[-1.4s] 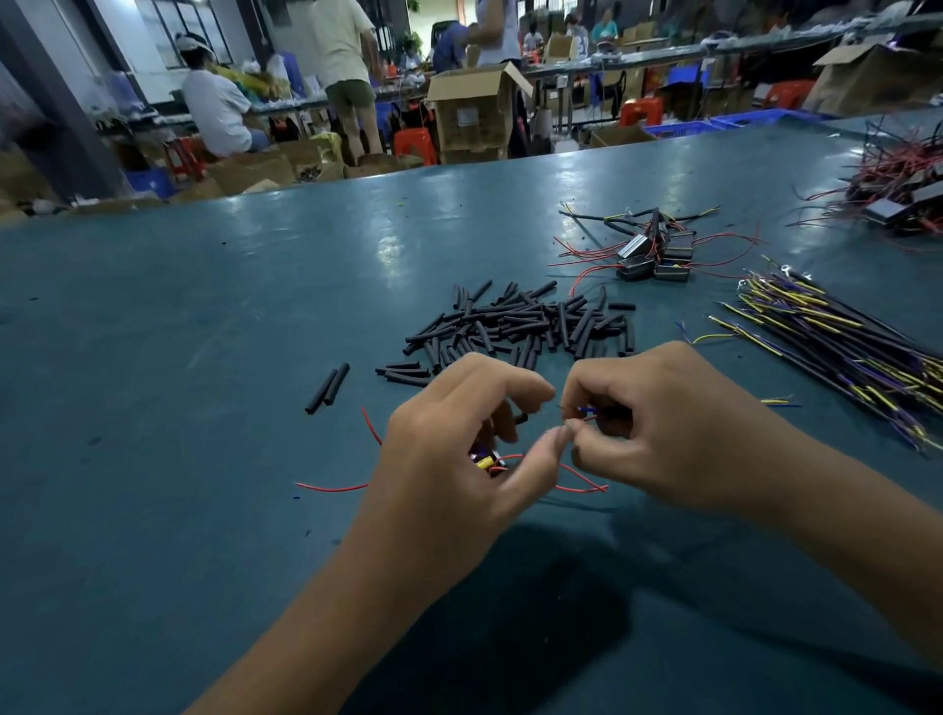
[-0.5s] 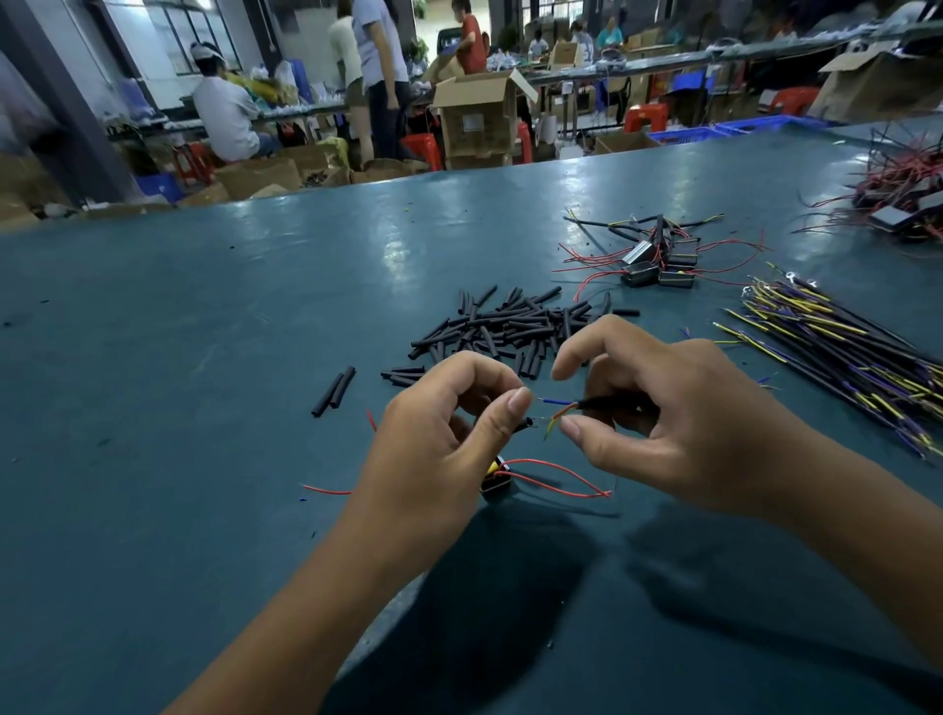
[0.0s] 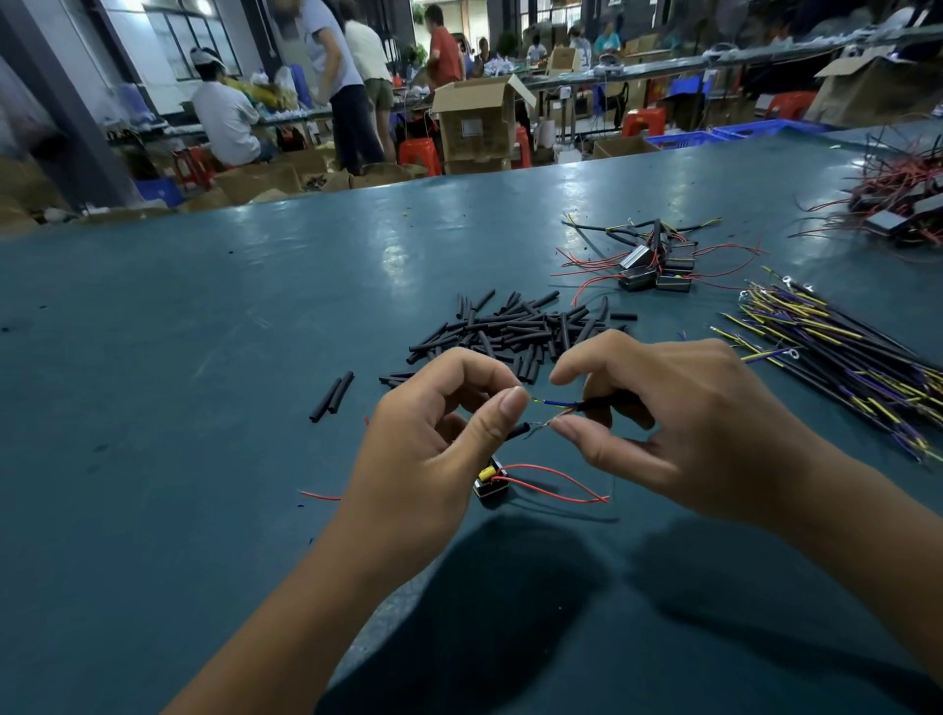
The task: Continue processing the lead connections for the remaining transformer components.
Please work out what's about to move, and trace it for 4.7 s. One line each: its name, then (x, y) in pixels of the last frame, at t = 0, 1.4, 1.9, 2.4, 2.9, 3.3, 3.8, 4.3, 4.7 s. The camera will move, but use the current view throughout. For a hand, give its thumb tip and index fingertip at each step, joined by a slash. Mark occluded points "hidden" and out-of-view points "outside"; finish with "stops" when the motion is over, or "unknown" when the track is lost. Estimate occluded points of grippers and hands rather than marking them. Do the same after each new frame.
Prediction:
black transformer pair with red leads: (491, 479) (495, 462) (482, 489) (493, 491) (503, 492) (510, 492) (512, 496) (513, 496) (507, 492)
black-sleeved yellow and purple cable: (619, 402) (635, 374) (629, 382) (618, 390) (609, 419) (656, 501) (663, 499) (668, 497) (660, 514)
left hand: (523, 392)/(524, 405) (533, 436)/(516, 412) (505, 436)/(495, 439) (510, 430)/(503, 440) (514, 428)/(507, 436) (525, 426)/(515, 434) (532, 430)/(523, 430) (525, 432)/(518, 442) (524, 429)/(517, 439)
right hand: (558, 414)/(559, 377) (582, 379)/(584, 362) (581, 381)/(564, 375) (562, 387)/(554, 382) (541, 407)/(545, 411) (534, 399)/(553, 414) (537, 418)/(552, 430) (559, 391)/(549, 413) (548, 405)/(547, 429)

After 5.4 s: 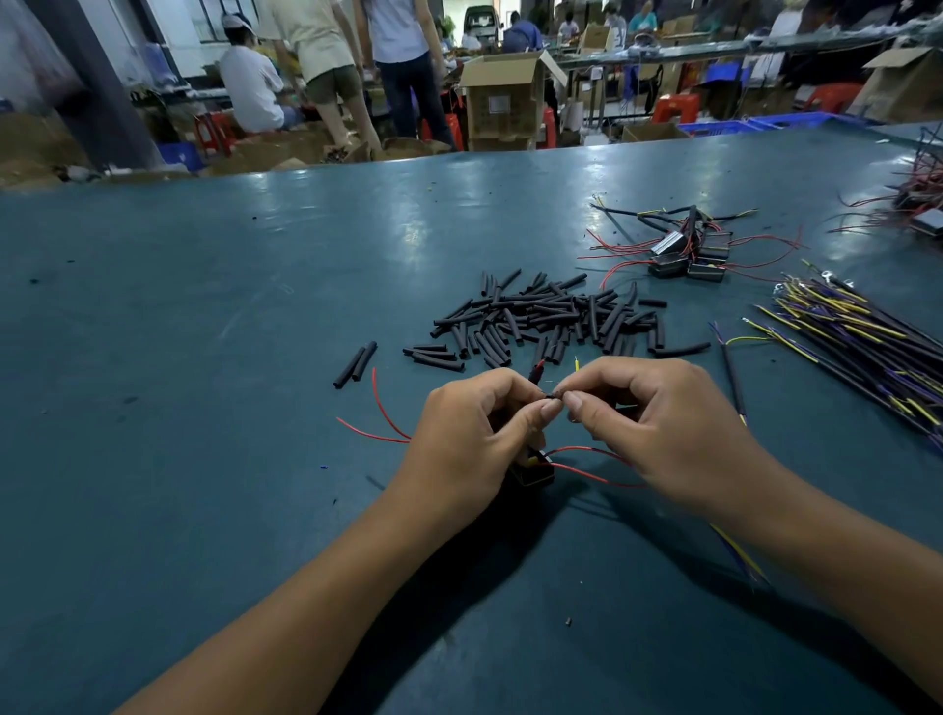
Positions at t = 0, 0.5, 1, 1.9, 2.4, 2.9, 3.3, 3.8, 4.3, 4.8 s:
black-sleeved yellow and purple cable: (700, 516) (695, 515) (699, 523) (606, 417) (600, 421) (604, 417) stops
left hand: (555, 405)/(550, 417) (551, 402)/(552, 412) (554, 400)/(555, 408) (544, 389)/(533, 403) (529, 393)/(533, 434) (537, 413)/(533, 392) (539, 397)/(527, 406) (542, 397)/(543, 441) (533, 413)/(542, 390) (546, 397)/(523, 385)

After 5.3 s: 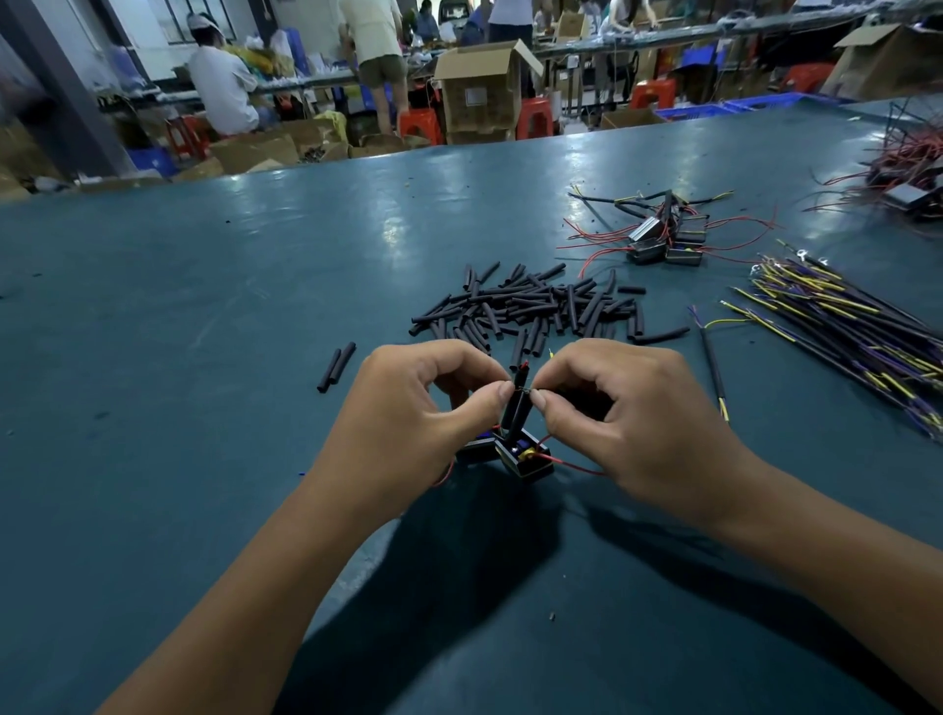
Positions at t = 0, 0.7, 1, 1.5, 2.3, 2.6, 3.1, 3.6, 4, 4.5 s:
black-sleeved yellow and purple cable: (585, 401) (580, 402) (585, 398) (591, 396) (587, 402) (582, 407) (571, 413) (580, 410) (574, 419) (578, 411)
left hand: (506, 389)/(507, 400) (509, 402)/(510, 411) (513, 396)/(515, 378) (514, 403)/(521, 411) (516, 381)/(506, 382) (516, 387)/(511, 406) (509, 405)/(498, 432) (511, 400)/(503, 391) (511, 410)/(497, 436) (510, 409)/(502, 395)
right hand: (536, 393)/(542, 401) (529, 395)/(536, 405) (533, 391)/(538, 402) (536, 387)/(545, 402) (531, 396)/(535, 407) (534, 398)/(537, 404) (529, 403)/(533, 409) stops

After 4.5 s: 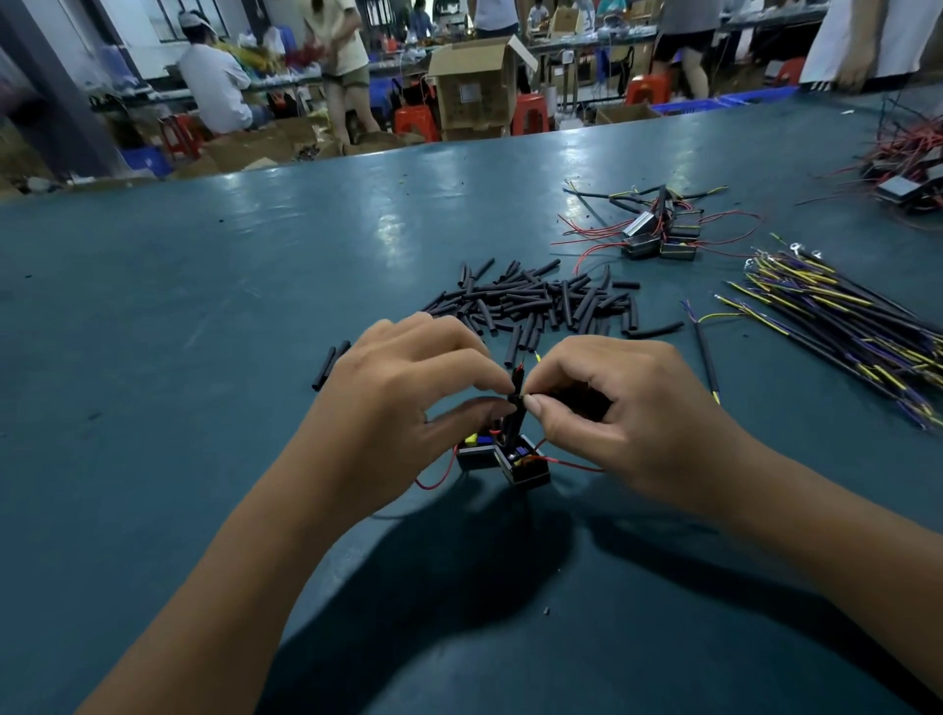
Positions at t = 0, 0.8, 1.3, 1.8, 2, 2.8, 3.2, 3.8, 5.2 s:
left hand: (512, 399)/(503, 386) (513, 398)/(506, 391) (512, 388)/(499, 388) (508, 404)/(501, 429) (506, 396)/(498, 383) (504, 373)/(499, 385) (510, 406)/(505, 414) (498, 396)/(490, 414) (515, 395)/(506, 405)

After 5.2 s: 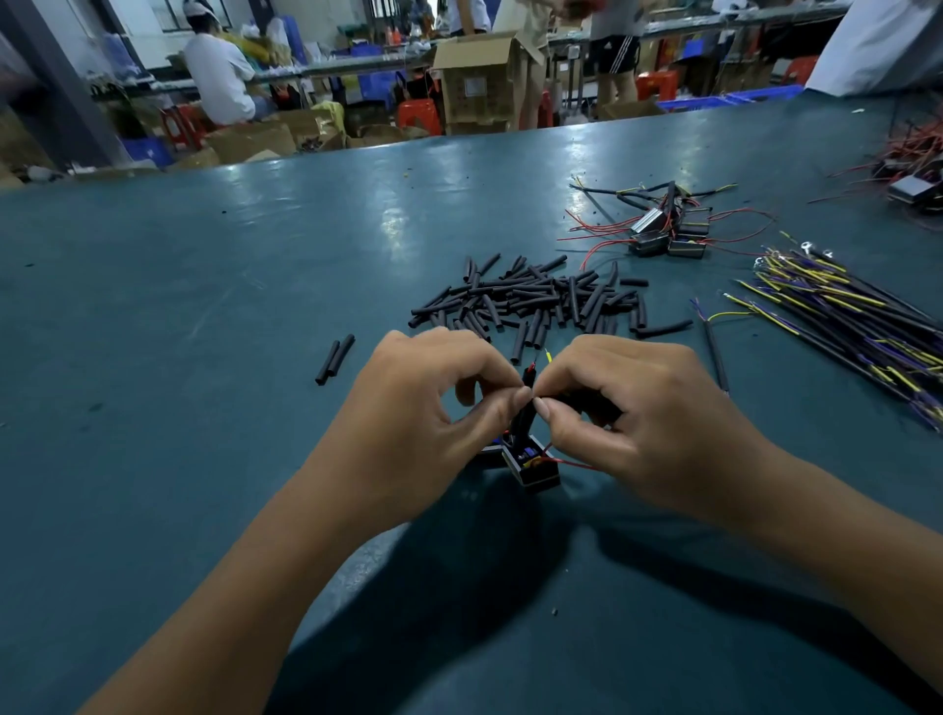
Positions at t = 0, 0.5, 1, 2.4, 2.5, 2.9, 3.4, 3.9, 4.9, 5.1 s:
black-sleeved yellow and purple cable: (589, 405) (588, 408) (600, 402) (608, 413) (608, 414) (596, 408) (563, 394) (558, 393) (587, 389) (588, 394)
left hand: (522, 391)/(513, 402) (518, 394)/(513, 418) (527, 391)/(526, 390) (539, 387)/(544, 396) (537, 385)/(541, 391) (541, 390)/(539, 394) (544, 383)/(576, 364) (539, 386)/(562, 369) (529, 369)/(522, 374) (528, 372)/(517, 400)
right hand: (543, 401)/(545, 405) (541, 401)/(540, 405) (545, 405)/(543, 407) (549, 378)/(566, 392) (559, 394)/(559, 392) (554, 376)/(560, 387) (549, 372)/(547, 377) (545, 371)/(546, 378) (537, 385)/(545, 394) (533, 395)/(537, 402)

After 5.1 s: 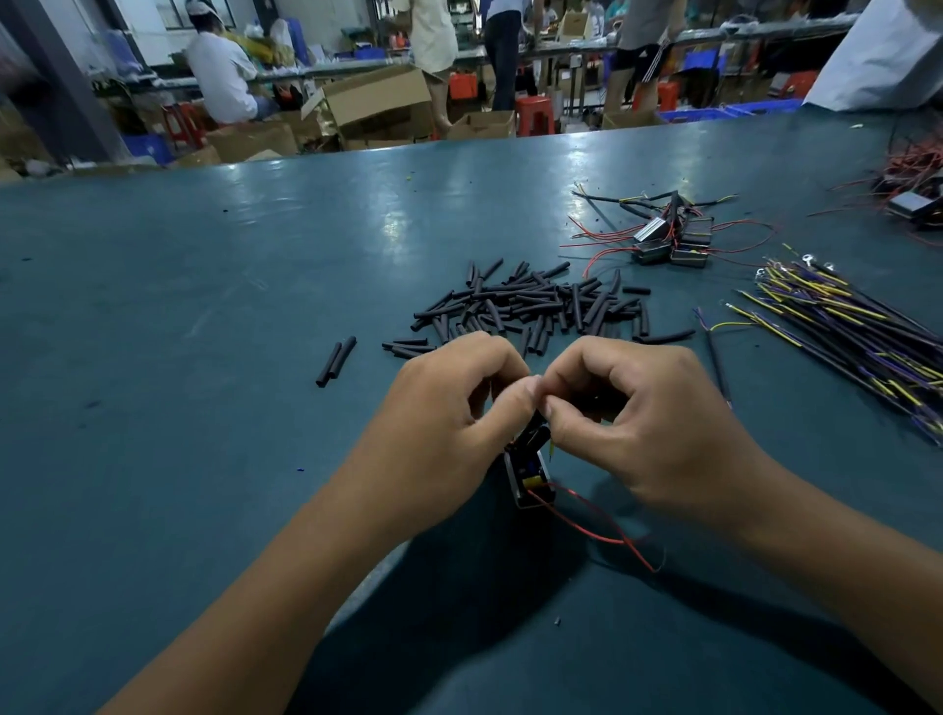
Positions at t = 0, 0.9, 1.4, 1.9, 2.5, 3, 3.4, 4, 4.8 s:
black-sleeved yellow and purple cable: (597, 402) (597, 406) (595, 407) (602, 407) (608, 407) (605, 408) (610, 398) (614, 394) (609, 402)
left hand: (536, 379)/(524, 408) (533, 391)/(518, 392) (525, 393)/(527, 418) (516, 415)/(525, 394) (547, 415)/(528, 434) (528, 395)/(522, 381) (512, 387)/(511, 374) (526, 388)/(535, 373) (539, 393)/(531, 398)
right hand: (540, 402)/(545, 410) (541, 409)/(545, 414) (541, 417)/(545, 420) (546, 416)/(550, 419) (549, 410)/(558, 418) (547, 411)/(556, 419) (552, 397)/(566, 407) stops

